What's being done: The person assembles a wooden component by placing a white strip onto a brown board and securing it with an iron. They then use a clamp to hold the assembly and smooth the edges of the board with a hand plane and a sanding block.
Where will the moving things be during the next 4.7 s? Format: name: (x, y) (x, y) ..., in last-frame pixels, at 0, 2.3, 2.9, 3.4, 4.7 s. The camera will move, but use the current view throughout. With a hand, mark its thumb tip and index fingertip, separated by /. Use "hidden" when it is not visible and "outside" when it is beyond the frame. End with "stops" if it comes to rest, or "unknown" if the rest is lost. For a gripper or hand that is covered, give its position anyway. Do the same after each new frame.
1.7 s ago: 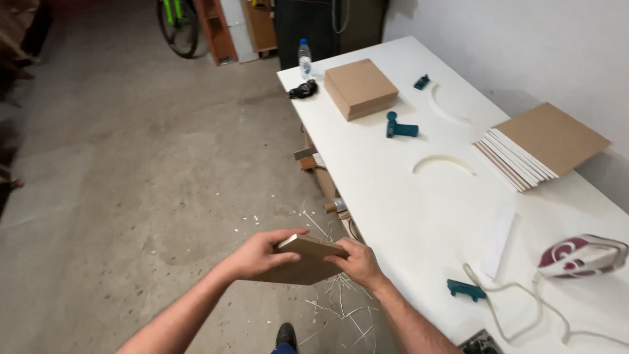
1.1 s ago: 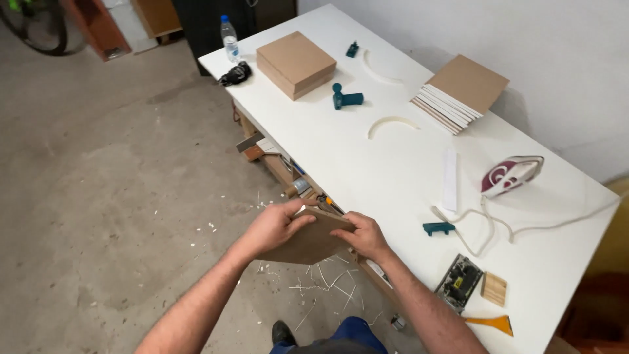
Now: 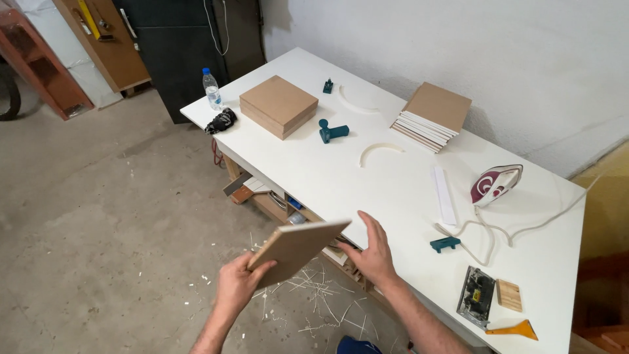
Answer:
brown board with white edge: (296, 250) (433, 101) (438, 103) stops
brown square board: (279, 100) (279, 100) (277, 97) (272, 94) (394, 158)
right hand: (340, 245)/(360, 213) (422, 121)/(422, 114) (360, 213)/(357, 221) (361, 206)/(359, 216) (425, 168)/(427, 170)

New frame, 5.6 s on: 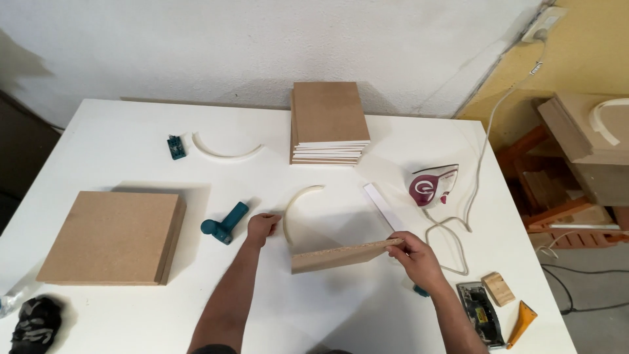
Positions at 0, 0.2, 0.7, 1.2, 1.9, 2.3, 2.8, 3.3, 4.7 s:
white edge banding strip: (290, 204) (290, 201) (288, 198) (269, 185) (359, 236) (361, 238) (364, 239) (361, 245) (359, 247)
left hand: (280, 216)/(277, 218) (282, 216)/(280, 217) (281, 217)/(278, 217) (274, 206)/(271, 207) (320, 249)/(325, 242) (317, 252)/(321, 245) (315, 255)/(324, 248) (306, 265)/(319, 253) (306, 266)/(312, 259)
right hand: (389, 248)/(388, 239) (389, 248)/(389, 238) (388, 248)/(388, 238) (392, 249)/(392, 240) (391, 239)/(387, 227) (400, 231)/(395, 228) (406, 231)/(399, 230) (404, 230)/(400, 232) (405, 236)/(402, 235)

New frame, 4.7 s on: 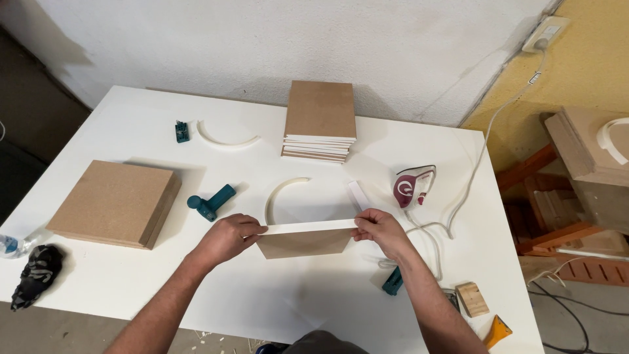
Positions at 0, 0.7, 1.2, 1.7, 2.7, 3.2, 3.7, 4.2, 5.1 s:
white edge banding strip: (309, 226) (311, 226) (314, 223) (314, 223) (317, 222) (310, 223) (295, 227) (303, 228) (302, 233)
folded white paper strip: (359, 196) (359, 196) (370, 219) (370, 198) (331, 226) (320, 226) (305, 228) stops
left hand: (258, 238)/(265, 232) (265, 236)/(269, 235) (270, 233)/(271, 226) (269, 235)/(270, 227) (274, 241)/(278, 227) (273, 242)/(274, 228) (250, 245)/(254, 222) (255, 241)/(260, 232) (276, 246)/(271, 236)
right hand: (355, 221)/(354, 221) (353, 221)/(353, 220) (402, 248)/(398, 249) (403, 205)/(404, 202) (386, 221)/(387, 216) (337, 228)/(332, 225) (314, 234)/(307, 230) (351, 232)/(347, 227) (353, 231)/(352, 218)

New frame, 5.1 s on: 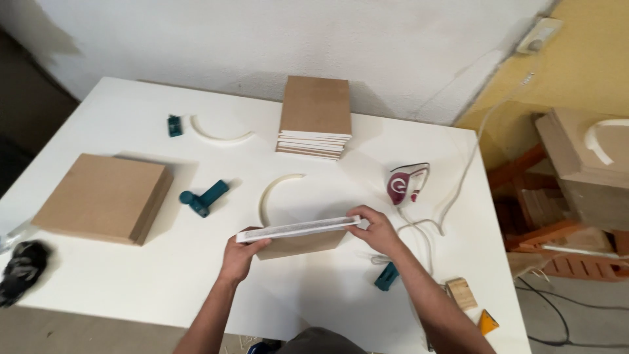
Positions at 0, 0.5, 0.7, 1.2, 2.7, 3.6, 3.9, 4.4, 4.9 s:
brown square board: (300, 243) (307, 237) (308, 237) (307, 242) (291, 249) (284, 252) (284, 251) (294, 245) (300, 241)
folded white paper strip: (298, 228) (300, 221) (300, 224) (303, 225) (279, 231) hidden hidden (284, 225) (299, 220)
purple and white clothes iron: (406, 184) (408, 184) (408, 174) (395, 205) (312, 229) (268, 238) (267, 235) (323, 219) (378, 208)
left hand: (271, 243)/(266, 232) (275, 235)/(270, 229) (276, 240)/(268, 228) (279, 242)/(271, 230) (282, 242)/(275, 231) (281, 235)/(277, 227) stops
right hand: (348, 228)/(348, 215) (404, 204)/(413, 199) (399, 192)/(404, 186) (390, 197)/(405, 195) (300, 224)/(324, 214) (249, 238)/(276, 217) (249, 234)/(274, 212) (308, 214)/(329, 197) (365, 201)/(387, 193)

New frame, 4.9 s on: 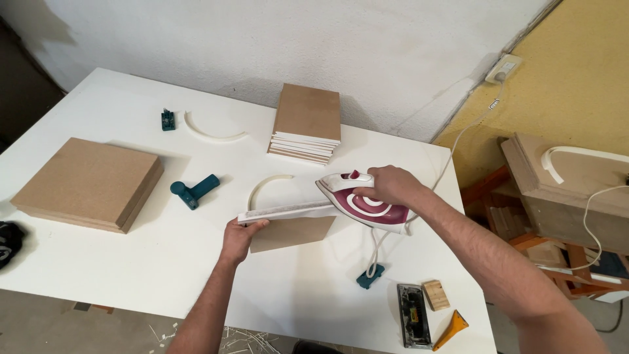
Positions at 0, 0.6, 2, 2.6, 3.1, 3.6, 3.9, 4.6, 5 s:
brown square board: (290, 231) (290, 231) (275, 242) (282, 236) (291, 231) (291, 232) (283, 236) (277, 244) (277, 245)
folded white paper strip: (290, 211) (289, 212) hidden (254, 217) (290, 212) (290, 213) (263, 219) hidden hidden
purple and white clothes iron: (365, 200) (352, 201) (260, 214) (294, 208) (357, 200) (354, 202) (310, 211) (259, 219) (256, 221)
right hand: (354, 191)/(373, 187) (342, 195)/(360, 188) (243, 210)/(267, 194) (282, 201)/(301, 187) (346, 194)/(364, 186) (343, 195)/(360, 188) (299, 205)/(318, 194) (247, 214)/(271, 200) (244, 216)/(267, 201)

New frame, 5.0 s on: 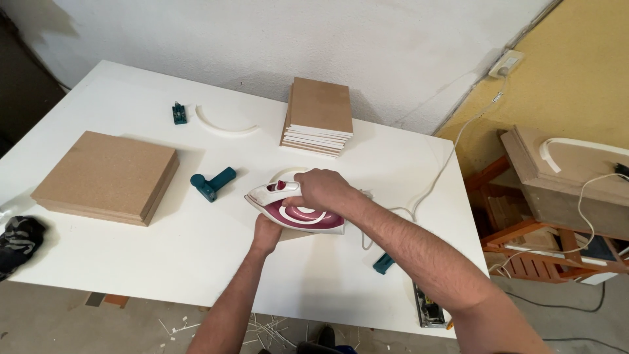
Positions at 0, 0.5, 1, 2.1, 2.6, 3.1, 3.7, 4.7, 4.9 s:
brown square board: (300, 233) (311, 223) (317, 221) (318, 218) (314, 218) (321, 215) (326, 214) (320, 216) (317, 216)
folded white paper strip: hidden (310, 204) (330, 201) (327, 199) (337, 195) (410, 202) (390, 211) stops
purple and white clothes iron: (297, 206) (351, 195) (395, 191) (396, 178) (403, 173) stops
small wooden block: (445, 278) (445, 278) (445, 278) (445, 278) (445, 278) (445, 278) (456, 259) (354, 193) (331, 195)
left hand: (294, 215)/(290, 207) (298, 215)/(291, 206) (298, 215)/(290, 207) (293, 216)/(281, 201) (289, 219)/(279, 203) (302, 216)/(292, 205) (303, 211)/(297, 214) (307, 216)/(298, 212) (308, 214)/(299, 210)
right hand: (283, 203)/(301, 189) (340, 190)/(355, 181) (386, 185)/(398, 179) (391, 190)/(398, 192) (362, 204)/(364, 204) (409, 236)/(409, 239) (445, 261)/(455, 266) (360, 209)/(346, 188) (338, 210)/(322, 189)

